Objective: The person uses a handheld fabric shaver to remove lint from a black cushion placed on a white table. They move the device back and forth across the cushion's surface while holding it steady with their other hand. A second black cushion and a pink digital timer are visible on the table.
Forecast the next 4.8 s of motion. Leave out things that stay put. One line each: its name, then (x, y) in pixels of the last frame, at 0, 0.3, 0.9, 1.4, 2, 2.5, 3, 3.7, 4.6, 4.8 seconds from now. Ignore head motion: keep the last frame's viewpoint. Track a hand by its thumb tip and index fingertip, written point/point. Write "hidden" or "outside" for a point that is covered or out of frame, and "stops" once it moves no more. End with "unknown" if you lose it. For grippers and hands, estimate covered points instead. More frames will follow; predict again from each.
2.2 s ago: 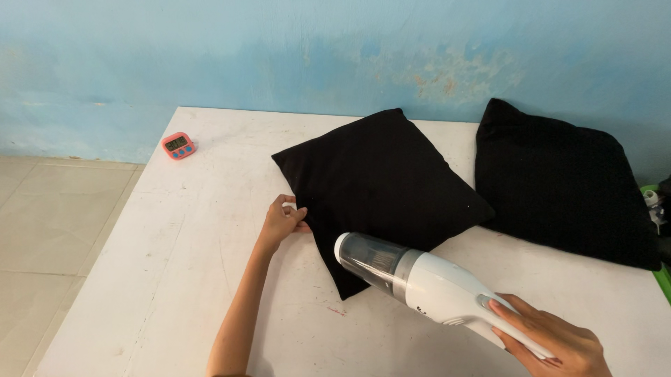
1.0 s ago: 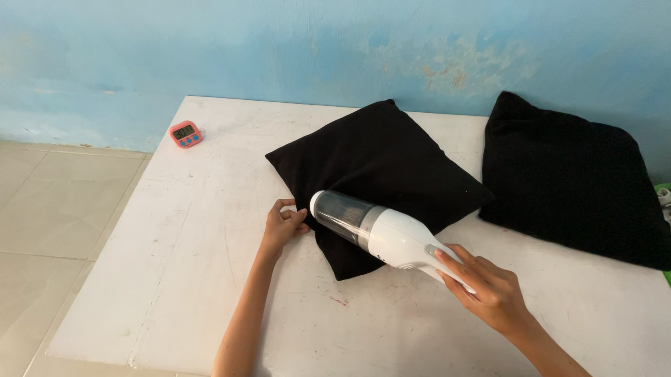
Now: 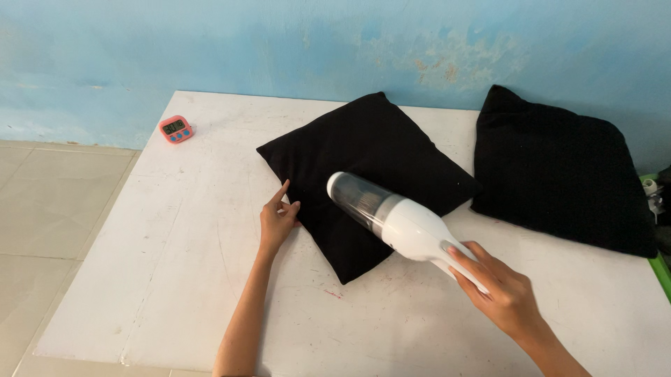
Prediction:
white handheld vacuum-style fabric shaver: (409, 227) (445, 262) (418, 225) (416, 212) (468, 251) (446, 220) (452, 223) (475, 236) (481, 225) (450, 188)
left hand: (299, 204)/(287, 182) (300, 204)/(288, 182) (343, 221)/(307, 189) (342, 221)/(306, 188) (342, 221)/(306, 189) (337, 220)/(309, 189) (363, 213)/(345, 184) (376, 218)/(345, 185) (380, 223)/(345, 187) (382, 224)/(344, 187)
right hand: (454, 272)/(452, 246) (503, 315)/(503, 283) (461, 273)/(463, 242) (456, 249)/(459, 224) (521, 305)/(528, 270) (491, 266)/(495, 235) (498, 270)/(504, 241) (524, 286)/(532, 255) (528, 275)/(536, 242) (484, 227)/(489, 198)

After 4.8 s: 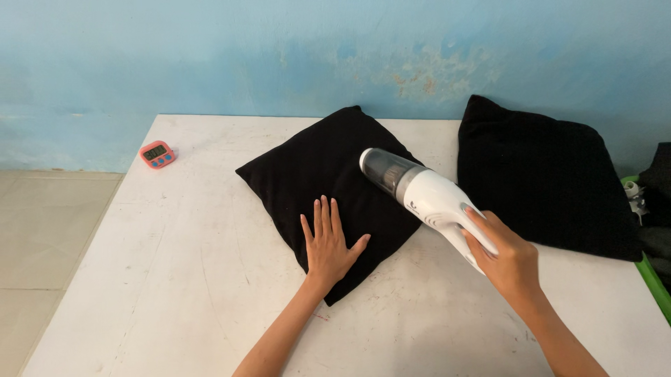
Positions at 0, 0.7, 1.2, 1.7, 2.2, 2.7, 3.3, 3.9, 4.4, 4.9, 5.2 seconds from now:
white handheld vacuum-style fabric shaver: (431, 198) (457, 200) (495, 222) (463, 189) (448, 212) (418, 195) (401, 177) (411, 223) (372, 191) (377, 206) (346, 185)
left hand: (368, 236)/(330, 201) (370, 237)/(331, 201) (371, 240)/(332, 201) (370, 239)/(331, 201) (371, 238)/(332, 201) (369, 237)/(330, 201) (367, 236)/(329, 202) (359, 243)/(314, 209) (352, 252)/(313, 218) (351, 252)/(302, 221) (351, 251)/(301, 221)
right hand: (467, 235)/(469, 206) (497, 240)/(501, 210) (540, 277)/(546, 243) (493, 224)/(497, 198) (488, 261)/(492, 233) (455, 237)/(452, 211) (431, 206)/(432, 182) (457, 267)/(454, 237) (407, 226)/(405, 201) (418, 238)/(415, 214) (381, 212)/(377, 188)

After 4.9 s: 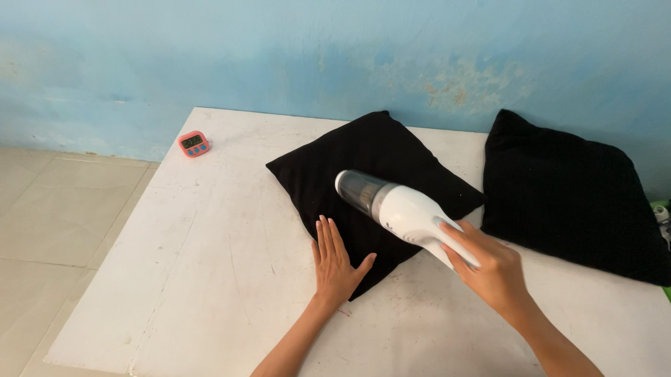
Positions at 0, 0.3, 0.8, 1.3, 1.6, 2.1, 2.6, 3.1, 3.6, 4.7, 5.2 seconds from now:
white handheld vacuum-style fabric shaver: (407, 213) (377, 189) (397, 225) (388, 220) (399, 227) (372, 210) (362, 202) (391, 234) (332, 202) (375, 214) (418, 235)
left hand: (375, 256)/(329, 221) (374, 255)/(328, 221) (375, 258)/(320, 224) (373, 258)/(320, 223) (375, 262)/(329, 227) (374, 261)/(329, 226) (369, 269)/(335, 235) (349, 274)/(329, 246) (355, 288)/(342, 261) (352, 288)/(334, 277) (350, 230)/(329, 208)
right hand: (446, 247)/(445, 223) (409, 219)/(408, 195) (436, 260)/(434, 235) (423, 256)/(421, 227) (436, 260)/(434, 232) (408, 244)/(404, 215) (396, 229)/(391, 205) (430, 275)/(424, 241) (362, 232)/(353, 209) (411, 248)/(404, 221) (459, 277)/(456, 244)

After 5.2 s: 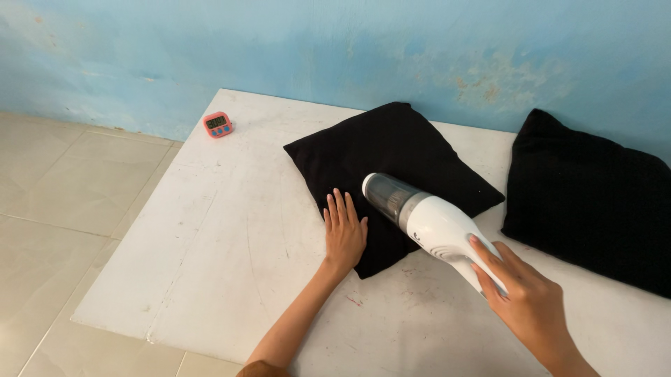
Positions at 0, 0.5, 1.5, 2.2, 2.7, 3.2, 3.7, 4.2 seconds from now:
white handheld vacuum-style fabric shaver: (437, 226) (406, 183) (428, 191) (418, 167) (486, 208) (441, 154) (524, 214) (508, 187)
left hand: (366, 218)/(346, 194) (365, 223)/(344, 197) (388, 241)/(353, 203) (405, 248)/(384, 208) stops
right hand: (477, 272)/(476, 238) (435, 215)/(434, 187) (461, 229)/(461, 199) (445, 198)/(446, 172) (525, 251)/(531, 217) (465, 182)/(468, 157) (564, 261)/(573, 229) (534, 225)/(548, 200)

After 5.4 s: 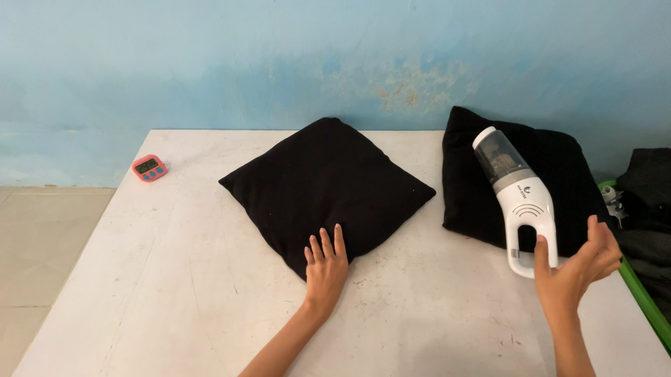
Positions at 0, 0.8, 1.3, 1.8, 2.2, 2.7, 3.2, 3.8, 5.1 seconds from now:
white handheld vacuum-style fabric shaver: (521, 199) (516, 201) (516, 201) (516, 201) (527, 203) (529, 200) (371, 205) (290, 194) (298, 217)
black square cushion: (326, 194) (332, 203) (337, 216) (331, 218) (333, 221) (336, 220) (327, 219) (317, 203) (321, 203)
left hand: (326, 250)/(334, 220) (269, 229)/(276, 235) (340, 233)/(319, 204) (316, 242)/(297, 216) (398, 244)/(396, 212) (370, 232)/(366, 203) (284, 243)/(262, 216) (290, 250)/(276, 219) (329, 280)/(315, 243)
right hand: (538, 240)/(593, 224) (392, 209)/(405, 182) (344, 226)/(340, 196) (427, 216)/(438, 188) (532, 244)/(570, 223) (533, 243)/(562, 218) (418, 244)/(414, 210) (333, 216)/(322, 188) (356, 241)/(340, 207)

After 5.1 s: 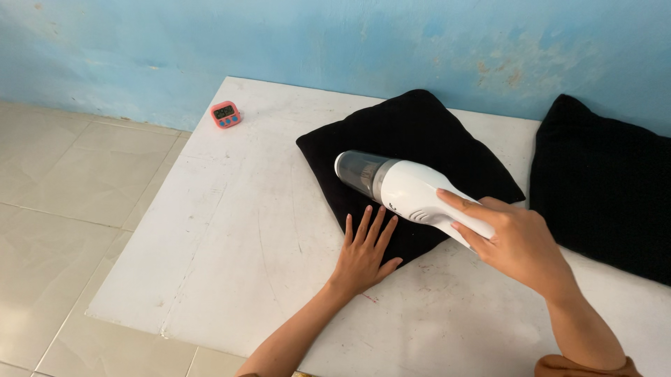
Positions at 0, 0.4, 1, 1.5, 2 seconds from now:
white handheld vacuum-style fabric shaver: (411, 191) (359, 170) (375, 186) (386, 180) (389, 180)
right hand: (452, 227)/(441, 187) (390, 198)/(379, 165) (410, 219)/(400, 185) (425, 212)/(419, 177) (422, 211)/(415, 179)

